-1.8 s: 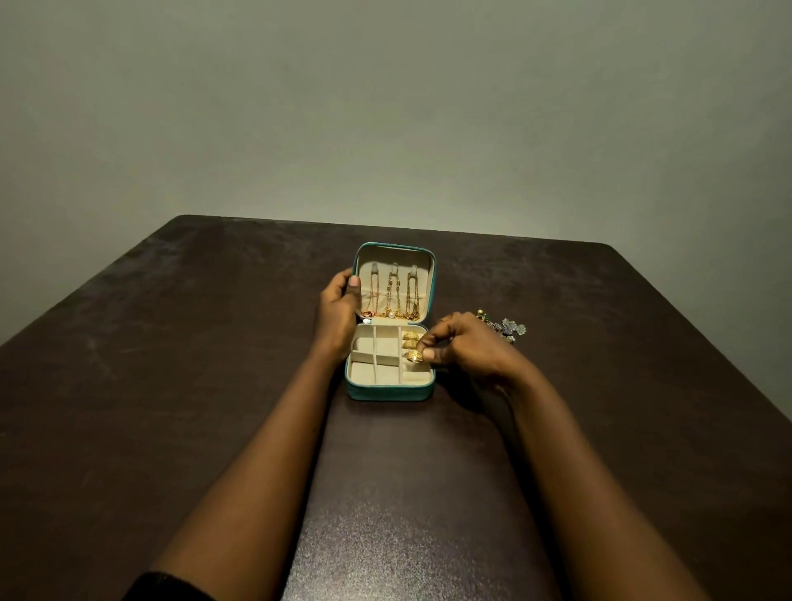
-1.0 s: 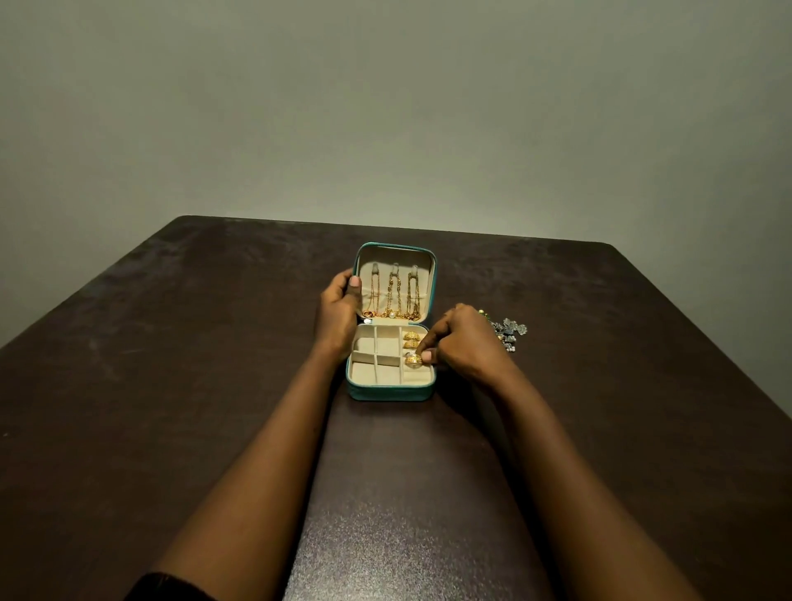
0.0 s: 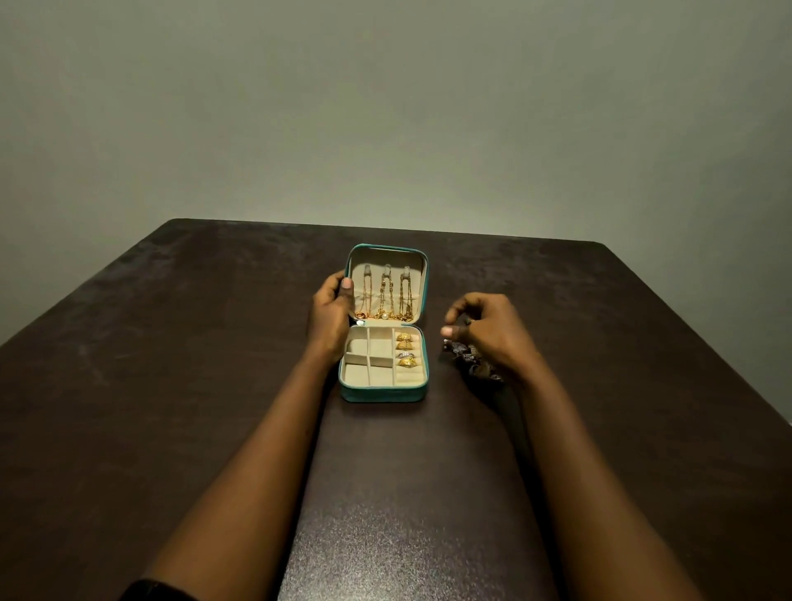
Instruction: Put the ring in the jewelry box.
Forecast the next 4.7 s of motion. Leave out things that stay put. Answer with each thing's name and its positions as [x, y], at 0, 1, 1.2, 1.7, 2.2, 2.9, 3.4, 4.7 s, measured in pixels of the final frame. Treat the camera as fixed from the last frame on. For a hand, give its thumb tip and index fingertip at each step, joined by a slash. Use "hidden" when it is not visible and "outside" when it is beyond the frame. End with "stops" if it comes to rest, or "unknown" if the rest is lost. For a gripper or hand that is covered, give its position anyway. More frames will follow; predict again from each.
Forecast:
gold ring: hidden hidden hidden hidden [463, 395] [463, 395] [463, 395] [420, 338]
rose gold bell earring: [483, 368] [483, 368] [483, 368] [492, 363] [488, 343] [484, 318] [492, 321] [492, 321]
right hand: [441, 334]/[447, 325] [476, 336]/[479, 326] [475, 329]/[481, 328] [480, 364]/[476, 350] [473, 325]/[473, 321] [498, 310]/[498, 303] [466, 385]/[452, 372] [424, 345]/[420, 334]

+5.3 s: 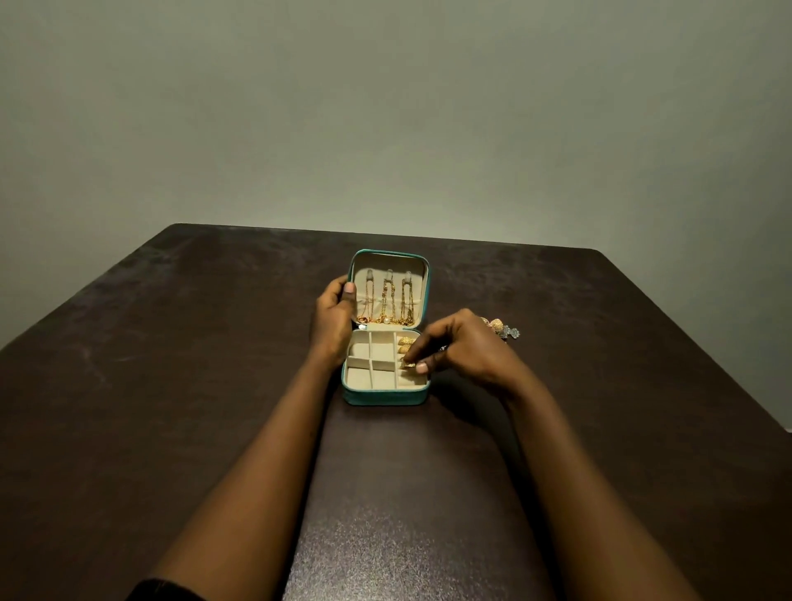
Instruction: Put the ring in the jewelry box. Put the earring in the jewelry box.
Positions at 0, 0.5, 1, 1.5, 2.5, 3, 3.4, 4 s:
teal jewelry box: [387, 331] [388, 330] [388, 331] [387, 331] [380, 335] [378, 335] [370, 334] [370, 334]
left hand: [349, 285]/[363, 280] [349, 285]/[362, 280] [348, 284]/[360, 279] [347, 285]/[359, 280] [352, 292]/[363, 291] [351, 296]/[344, 279] [454, 314]/[454, 296] [466, 326]/[458, 318]
right hand: [417, 367]/[403, 355] [411, 373]/[399, 363] [422, 371]/[413, 360] [413, 359]/[417, 350] [411, 374]/[413, 361] [429, 334]/[434, 331] [510, 316]/[512, 315] [505, 329]/[501, 322]

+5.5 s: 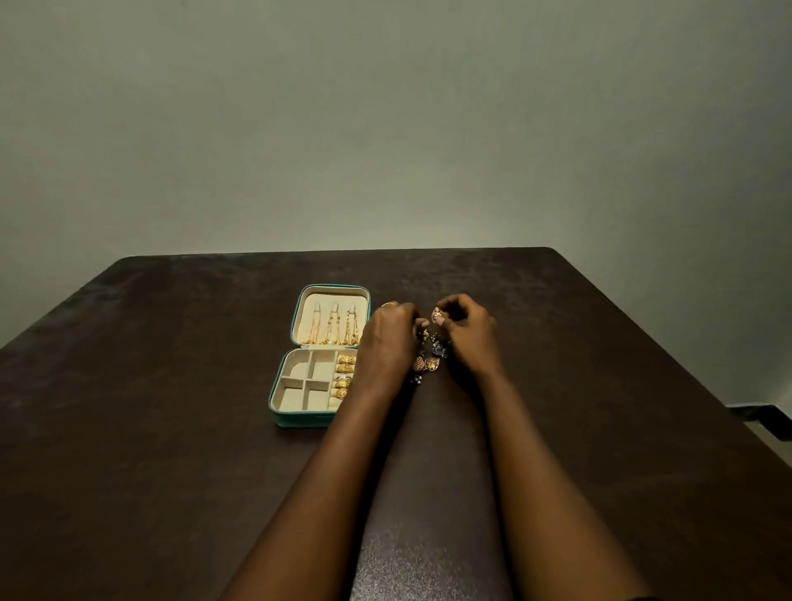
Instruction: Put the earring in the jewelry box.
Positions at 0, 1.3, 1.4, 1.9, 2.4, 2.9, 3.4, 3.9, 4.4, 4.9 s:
green and gold earring: [423, 333] [404, 305] [404, 307] [405, 306] [406, 301] [402, 299] [406, 301] [408, 301] [412, 306] [400, 307]
green and gold earring: [424, 330] [424, 330] [424, 330] [424, 330] [415, 328] [431, 290] [422, 302] [427, 306] [427, 303] [415, 309]
rose gold bell earring: [439, 316] [435, 338] stops
left hand: [416, 312]/[414, 313] [403, 306]/[399, 292] [401, 305]/[399, 293] [401, 305]/[406, 292] [403, 305]/[404, 292] [398, 302]/[400, 284] [403, 303]/[407, 284] [403, 308]/[406, 286] [417, 308]/[411, 292] [411, 304]/[402, 291]
right hand: [436, 320]/[434, 309] [435, 329]/[429, 322] [440, 329]/[435, 323] [451, 308]/[446, 297] [413, 334]/[412, 331] [439, 282]/[438, 280] [429, 293]/[420, 291] [430, 300]/[417, 292] [433, 303]/[416, 287] [411, 300]/[407, 292]

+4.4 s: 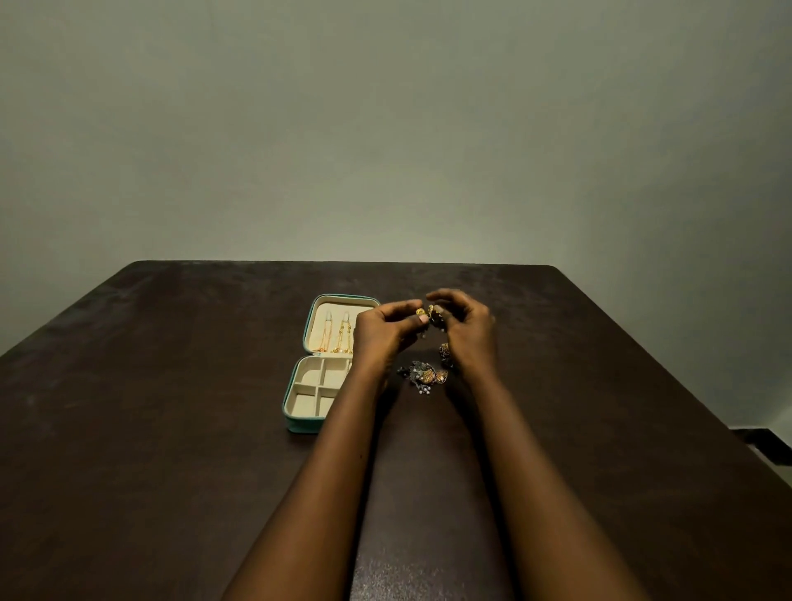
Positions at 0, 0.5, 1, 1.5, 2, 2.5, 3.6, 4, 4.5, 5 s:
green and gold earring: [422, 317] [411, 318] [409, 317] [400, 311] [394, 311] [326, 331] [307, 373] stops
green and gold earring: [437, 315] [426, 320] [431, 315] [426, 311] [421, 311] [389, 320] [317, 357] [319, 356] [306, 370] [315, 377]
left hand: [427, 320]/[421, 304] [421, 316]/[413, 303] [403, 309]/[409, 299] [389, 307]/[400, 298] [382, 305]/[395, 297] [321, 321]/[326, 313] [303, 360]/[304, 356] [299, 356]/[301, 352] [294, 362]/[303, 358] [296, 364]/[302, 369]
right hand: [443, 316]/[426, 300] [422, 312]/[417, 304] [434, 303]/[431, 299] [435, 300]/[422, 299] [439, 309]/[418, 301] [399, 320]/[384, 311] [329, 353]/[315, 348] [337, 349]/[314, 341] [311, 357]/[311, 357] [325, 356]/[312, 354]

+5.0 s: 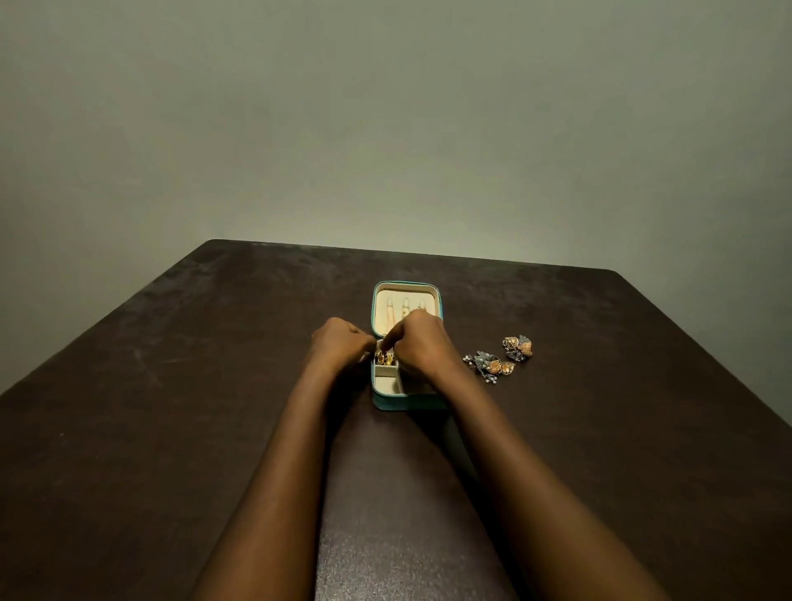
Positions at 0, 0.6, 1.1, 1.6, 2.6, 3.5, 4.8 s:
rose gold bell earring: [519, 346] [519, 346] [516, 344] [523, 338] [523, 326] [495, 315] [447, 328]
rose gold bell earring: [500, 367] [500, 367] [500, 367] [495, 355] [485, 329] [455, 315] [388, 327]
left hand: [370, 343]/[374, 348] [407, 315]/[407, 306] [509, 358]/[503, 347] [515, 344]/[507, 348] [482, 314]/[491, 315] [451, 312]/[466, 302] [384, 317]/[396, 310]
right hand: [400, 338]/[385, 335] [549, 332]/[541, 325] [510, 333]/[511, 341] [512, 338]/[512, 338] [517, 314]/[518, 305] [492, 310]/[483, 298] [448, 331]/[436, 314]

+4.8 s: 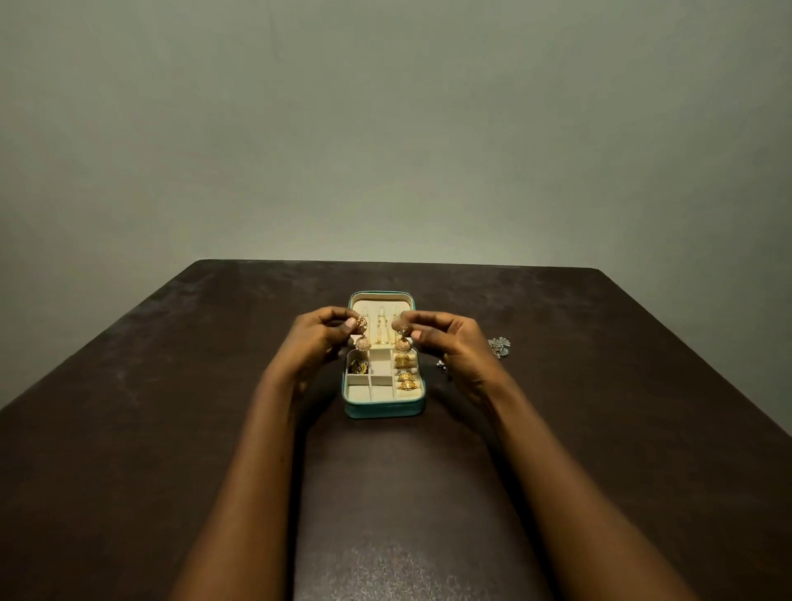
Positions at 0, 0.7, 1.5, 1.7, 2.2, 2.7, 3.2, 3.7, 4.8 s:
rose gold bell earring: [403, 335] [388, 352] [401, 348] [399, 349] [383, 360] [381, 363] [380, 365] hidden [376, 367]
rose gold bell earring: [360, 336] [374, 354] [384, 364] [376, 367] stops
left hand: [352, 326]/[363, 320] [368, 336]/[374, 335] [384, 351]/[380, 343] [376, 341]/[373, 334] [341, 330]/[343, 325] [341, 334]/[342, 329] [343, 334]/[344, 329] [344, 337]/[344, 330] [446, 338]/[452, 335]
right hand: [413, 337]/[401, 321] [393, 346]/[389, 332] [405, 340]/[403, 328] [403, 341]/[402, 324] [383, 347]/[376, 340] [380, 338]/[377, 332] [385, 353]/[380, 342] [379, 349]/[378, 343] [490, 349]/[487, 345]

